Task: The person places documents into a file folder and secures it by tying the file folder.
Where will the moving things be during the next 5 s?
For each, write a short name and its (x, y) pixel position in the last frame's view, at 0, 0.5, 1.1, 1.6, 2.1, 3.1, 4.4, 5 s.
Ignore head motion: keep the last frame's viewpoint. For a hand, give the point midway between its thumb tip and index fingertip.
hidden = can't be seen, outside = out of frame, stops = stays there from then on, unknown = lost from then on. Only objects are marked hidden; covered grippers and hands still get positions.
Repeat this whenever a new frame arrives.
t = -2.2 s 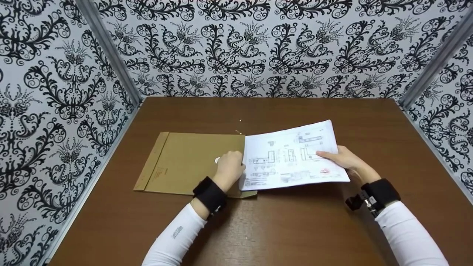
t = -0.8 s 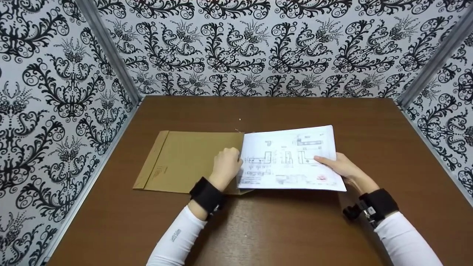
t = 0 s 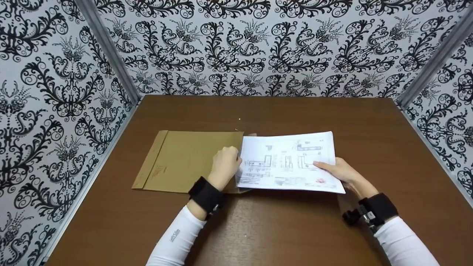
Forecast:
stack of white printed documents: (288, 163) (287, 162) (280, 160) (273, 160) (267, 160) (262, 160) stops
right hand: (314, 165) (312, 163) (297, 162) (285, 160) (276, 159) (265, 157) (275, 164) (268, 165)

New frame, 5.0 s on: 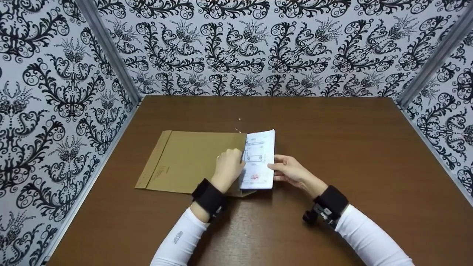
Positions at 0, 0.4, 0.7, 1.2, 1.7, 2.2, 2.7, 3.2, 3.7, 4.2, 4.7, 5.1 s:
stack of white printed documents: (259, 160) (255, 160) (253, 160) (252, 160) (250, 160) (248, 159) (245, 158) (244, 154) hidden hidden hidden hidden
right hand: (268, 164) (262, 163) (259, 164) (254, 165) (250, 165) (246, 164) (244, 163) (241, 163) (238, 161) (236, 164) (238, 163) (247, 162)

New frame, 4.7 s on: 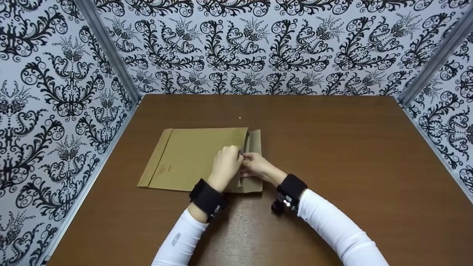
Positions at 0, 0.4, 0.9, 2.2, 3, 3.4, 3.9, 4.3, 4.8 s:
left hand: (241, 159) (242, 161) (243, 163) (234, 172) (220, 174) (219, 175) (219, 173) (218, 167) (235, 152)
right hand: (238, 162) (248, 161) (259, 163) (257, 165) (245, 174) (242, 183) (242, 189) stops

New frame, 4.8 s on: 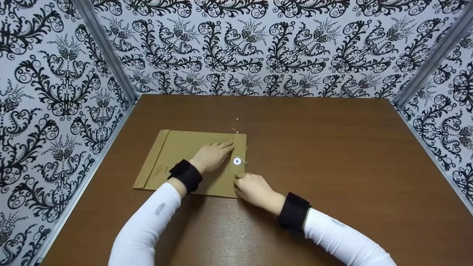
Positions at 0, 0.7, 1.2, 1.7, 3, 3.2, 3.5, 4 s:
brown string-tie file folder: (194, 163) (194, 164) (201, 169) (211, 175) (242, 197) (251, 195) (261, 193) (266, 192)
left hand: (232, 153) (234, 150) (235, 151) (237, 149) (244, 163) unknown
right hand: (240, 191) (239, 190) (252, 183) (263, 177) (281, 161) (282, 157) (283, 152) (284, 151)

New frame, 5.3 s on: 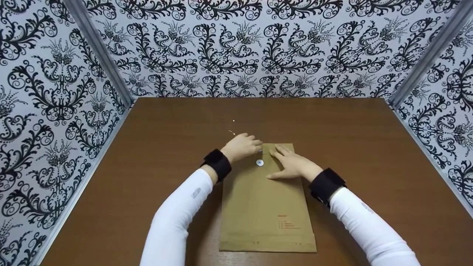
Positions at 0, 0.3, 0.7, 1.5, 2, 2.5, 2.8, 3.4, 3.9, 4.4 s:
left hand: (260, 152) (258, 152) (252, 152) (247, 153) (243, 165) (246, 169) (248, 170) (247, 180) (250, 189) (257, 191)

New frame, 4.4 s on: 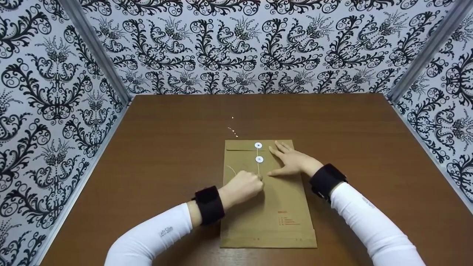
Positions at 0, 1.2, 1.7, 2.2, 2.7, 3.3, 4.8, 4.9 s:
left hand: (257, 188) (264, 184) (255, 168) unknown

